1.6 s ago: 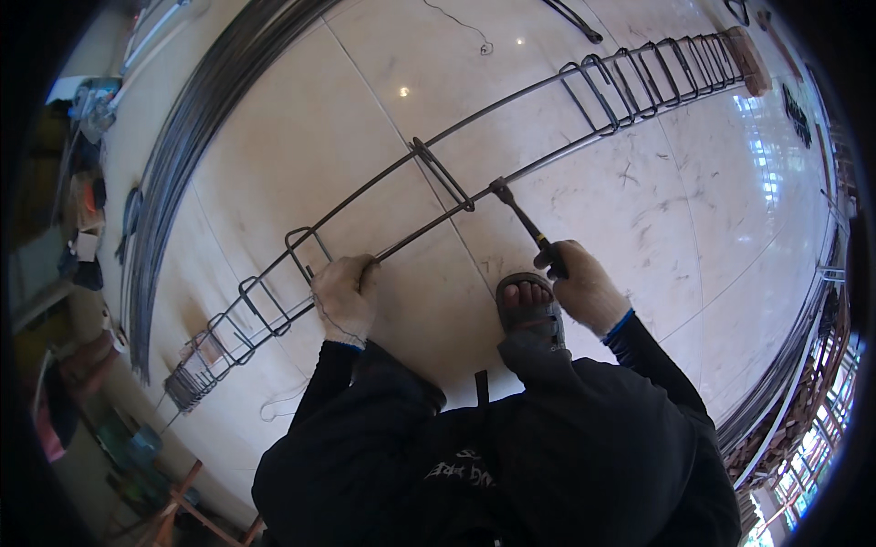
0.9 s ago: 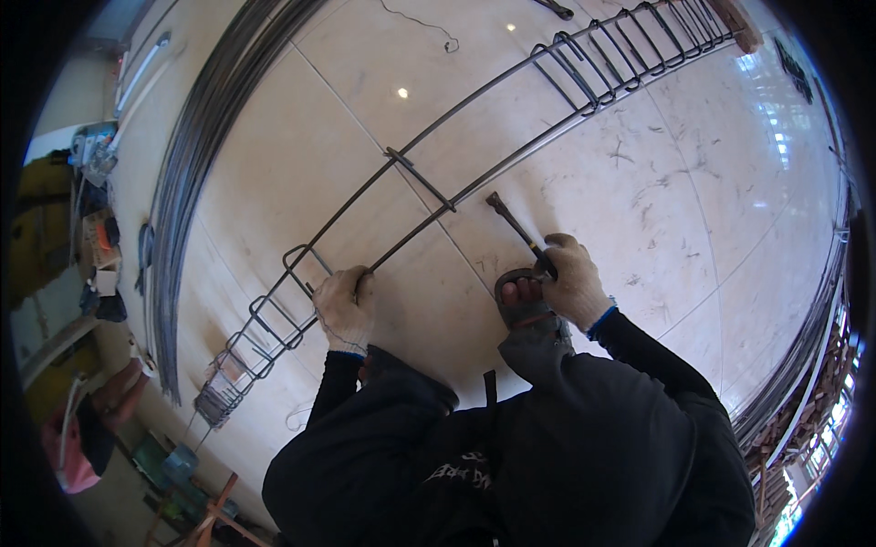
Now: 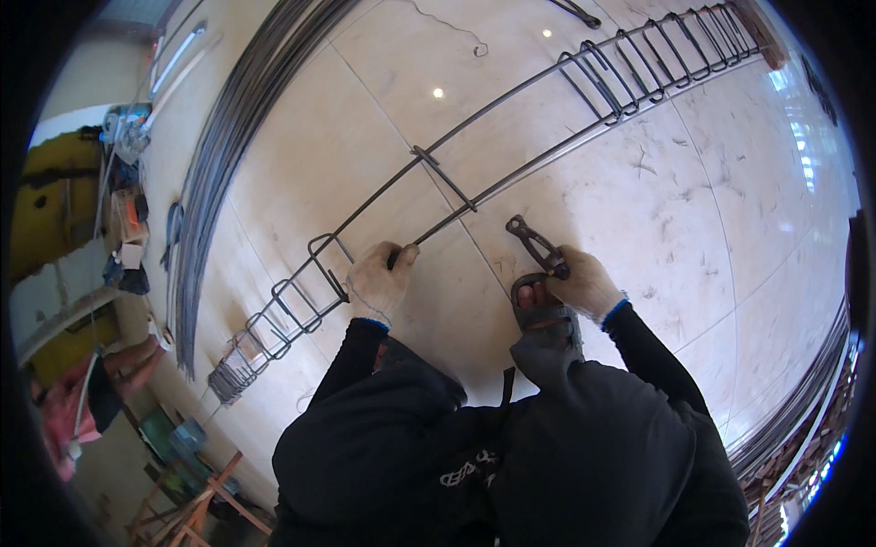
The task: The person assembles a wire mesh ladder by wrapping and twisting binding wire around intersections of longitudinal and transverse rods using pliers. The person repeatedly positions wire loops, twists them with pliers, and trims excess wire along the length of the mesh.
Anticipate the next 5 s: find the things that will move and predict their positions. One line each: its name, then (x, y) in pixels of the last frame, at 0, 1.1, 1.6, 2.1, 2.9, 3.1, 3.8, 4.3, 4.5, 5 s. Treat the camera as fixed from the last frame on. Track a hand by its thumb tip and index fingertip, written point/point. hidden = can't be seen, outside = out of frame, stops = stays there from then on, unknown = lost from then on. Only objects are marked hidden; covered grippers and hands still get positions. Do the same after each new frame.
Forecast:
long-handled pincer pliers with yellow-marked grips: (538, 248) (497, 233) (545, 240) (506, 205) (479, 209) (503, 188) (481, 233) (524, 199) (482, 230) (492, 205)
ladder-like rebar frame: (441, 183) (445, 181) (436, 186) (436, 184) (435, 186) (436, 188) (435, 186) (429, 189) (426, 192) (424, 195)
rectangular steel stirrup: (445, 178) (445, 178) (445, 178) (446, 175) (444, 177) (447, 178) (442, 175) (438, 182) (430, 186) (428, 188)
left hand: (411, 247)/(397, 255) (408, 252)/(397, 263) (407, 268)/(392, 264) (460, 214)/(436, 234) (452, 207)/(439, 234) (451, 206)/(438, 234) (437, 194)/(430, 231) (438, 194)/(434, 228) (436, 197)/(433, 226) (438, 201)/(435, 222)
right hand: (552, 281)/(554, 257) (495, 257)/(501, 252) (529, 265)/(517, 255) (505, 244)/(505, 253) (489, 248)/(497, 257) (490, 244)/(497, 253) (486, 248)/(486, 264) (503, 239)/(504, 256) (489, 261)/(495, 276) (488, 244)/(490, 258)

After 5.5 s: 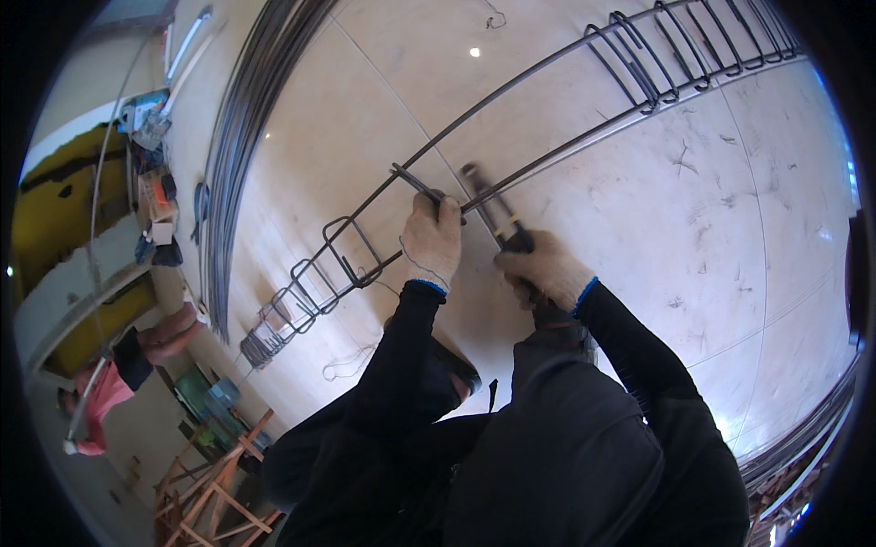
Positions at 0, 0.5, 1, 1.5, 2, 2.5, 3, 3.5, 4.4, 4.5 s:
long-handled pincer pliers with yellow-marked grips: (497, 219) (524, 195) (460, 239) (460, 194) (491, 187) (471, 243) (497, 221) (484, 233) (600, 189) (608, 185)
rectangular steel stirrup: (294, 309) (294, 309) (294, 309) (294, 309) (294, 309) (294, 309) (294, 309) (294, 309) (307, 302) (309, 296)
left hand: (448, 194)/(440, 200) (441, 211)/(436, 221) (439, 219)/(433, 228) (444, 215)/(438, 227) (447, 212)/(441, 222) (436, 208)/(432, 211) (423, 201)/(424, 203) (432, 201)/(423, 197) (315, 318)/(324, 314) (316, 314)/(324, 310)
right hand: (495, 261)/(503, 266) (505, 237)/(512, 248) (466, 271)/(476, 276) (461, 230)/(468, 234) (465, 235)/(473, 242) (468, 280)/(477, 284) (478, 275)/(484, 282) (491, 273)/(504, 282) (593, 221)/(600, 232) (602, 220)/(609, 233)

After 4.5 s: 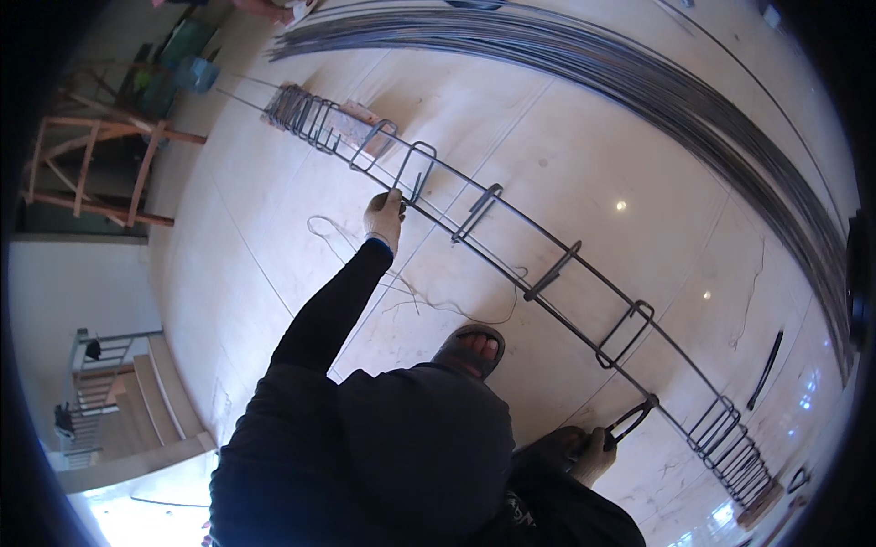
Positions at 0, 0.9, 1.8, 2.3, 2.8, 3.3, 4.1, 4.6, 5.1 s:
long-handled pincer pliers with yellow-marked grips: (626, 424) (631, 422) (633, 421) (627, 421) (620, 421) (620, 473) (616, 478) (616, 478) (620, 466)
rectangular steel stirrup: (413, 172) (415, 176) (418, 177) (413, 172) (482, 211) (469, 204) (444, 191) hidden hidden
left hand: (394, 188)/(397, 194) (352, 149)/(349, 147) (368, 170)/(396, 169) (377, 168)/(389, 165) (453, 213)/(429, 192) (557, 331)/(584, 326) (414, 359)/(411, 340) (658, 357)/(670, 336) (674, 426)/(691, 400)
right hand: (600, 429)/(592, 437) (608, 432)/(597, 440) (610, 429)/(599, 438) (602, 424)/(594, 427) (595, 427)/(588, 425) (590, 472)/(603, 473) (687, 436)/(697, 442) (684, 424)/(687, 434) (582, 456)/(600, 465)

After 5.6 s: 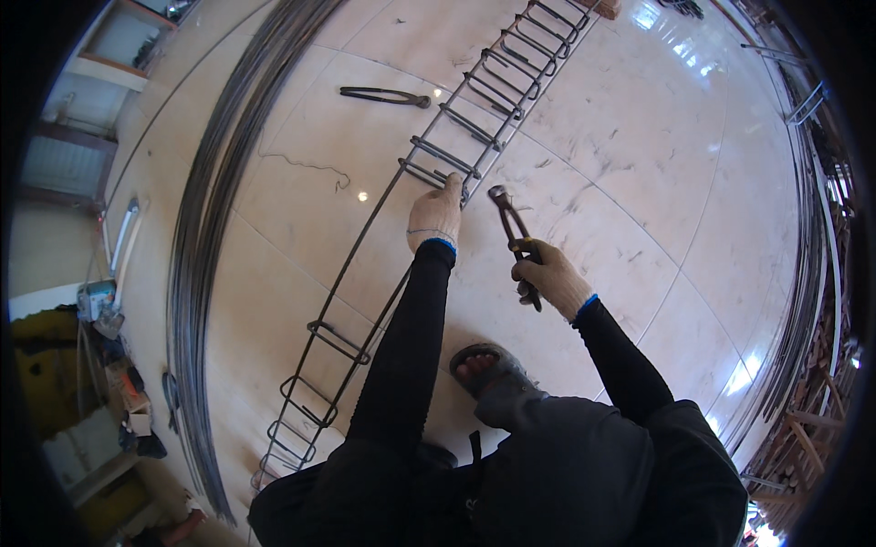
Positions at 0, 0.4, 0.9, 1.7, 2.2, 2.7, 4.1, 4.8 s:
long-handled pincer pliers with yellow-marked grips: (516, 235) (500, 212) (489, 215) (483, 227) (482, 217) (481, 226) (476, 267) (470, 266)
rectangular steel stirrup: (431, 179) (429, 183) (423, 187) (420, 193) (413, 203) (401, 218) (407, 228) (397, 237)
left hand: (454, 173)/(451, 204) (453, 175)/(451, 204) (450, 182)/(451, 204) (442, 188)/(440, 213) (438, 199)/(436, 223) (430, 215)/(428, 238) (440, 236)/(442, 251) (432, 240)/(428, 254)
right hand: (519, 270)/(511, 252) (522, 235)/(509, 218) (507, 233)/(493, 213) (504, 243)/(490, 221) (503, 244)/(486, 221) (499, 258)/(483, 234) (502, 281)/(485, 262) (496, 279)/(485, 262)

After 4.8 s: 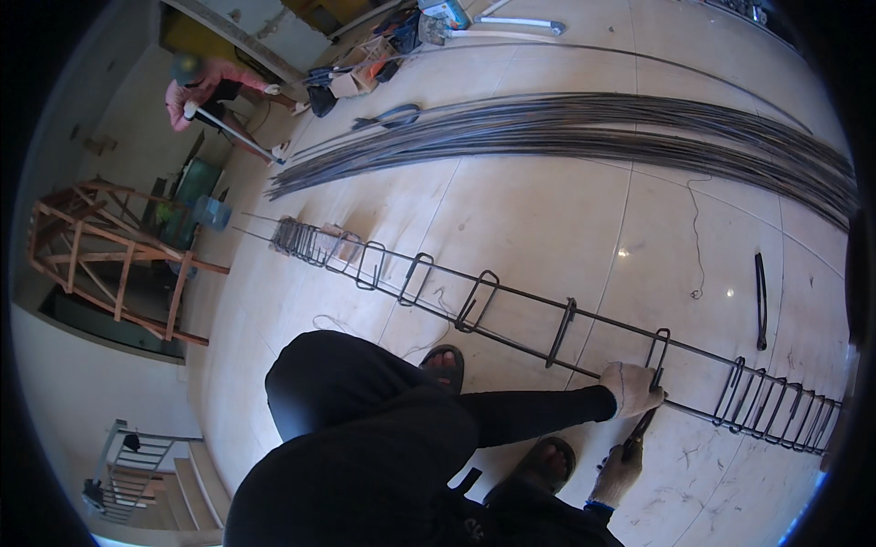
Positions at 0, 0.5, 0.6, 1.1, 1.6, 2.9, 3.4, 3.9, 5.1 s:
long-handled pincer pliers with yellow-marked grips: (638, 431) (632, 427) (642, 430) (628, 432) (629, 432) (624, 467) (628, 453) hidden (614, 450)
ladder-like rebar frame: (567, 334) (567, 334) (567, 334) (567, 334) (567, 334) (605, 345) (594, 341) (597, 334) (622, 359)
rectangular steel stirrup: (658, 360) (654, 354) (658, 355) (645, 358) (638, 334) (655, 362) (644, 360) (644, 355) (584, 348)
left hand: (657, 391)/(640, 386) (655, 387)/(641, 381) (659, 389)/(639, 372) (648, 363)/(629, 356) (644, 319)/(635, 325) (655, 355)/(624, 371) (642, 359)/(613, 373) (628, 301)/(636, 311) (648, 323)/(654, 331)
right hand: (618, 448)/(631, 432) (612, 448)/(622, 429) (618, 450)/(631, 435) (603, 449)/(619, 436) (604, 453)/(627, 440) (599, 476)/(610, 466) (602, 472)/(620, 471) (664, 406)/(659, 403) (691, 407)/(682, 406)

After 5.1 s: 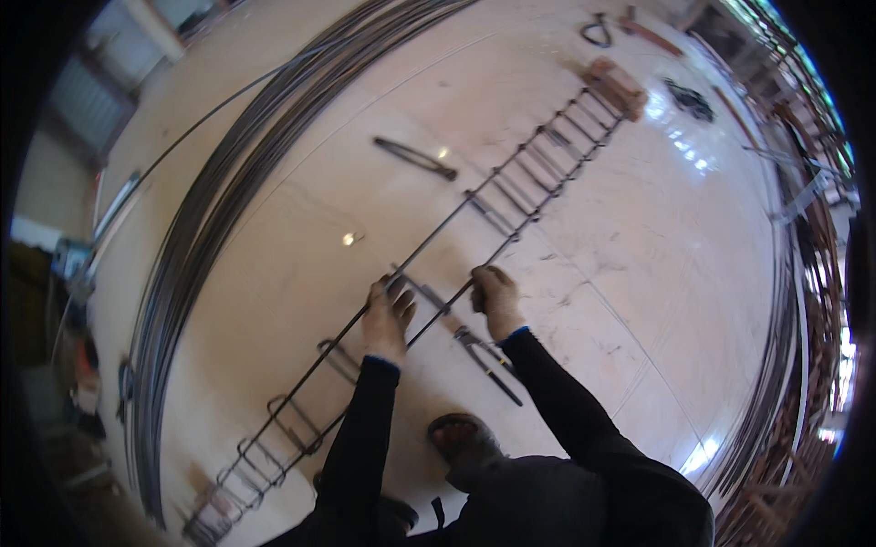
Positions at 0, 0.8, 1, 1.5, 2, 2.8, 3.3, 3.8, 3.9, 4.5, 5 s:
long-handled pincer pliers with yellow-marked grips: (482, 360) (485, 347) (477, 368) (480, 367) (447, 417) (420, 446) stops
ladder-like rebar frame: (400, 317) (307, 400) stops
rectangular steel stirrup: (244, 478) (244, 478) (244, 478) (244, 478) (244, 478) (244, 478) (252, 450) (239, 459) (236, 460) (235, 478) (235, 478)
bunch of steel stirrups: (212, 517) (212, 517) (212, 517) (212, 517) (198, 530) stops
left hand: (373, 283)/(389, 276) (446, 351)/(428, 334) (430, 428)/(431, 407) outside (216, 513)/(232, 498) (200, 531)/(211, 526) (242, 509)/(258, 505) (230, 507)/(239, 487) (238, 512)/(243, 491) (255, 497)/(239, 489) (257, 487)/(253, 472)
right hand: (477, 268)/(472, 275) (498, 339)/(499, 318) (502, 358)/(494, 340) (483, 389)/(467, 380) (447, 390)/(434, 377) (459, 394)/(449, 379) (470, 393)/(461, 377) (486, 383)/(476, 369) (496, 379)/(484, 365) (314, 491)/(300, 483) (263, 484)/(259, 476)

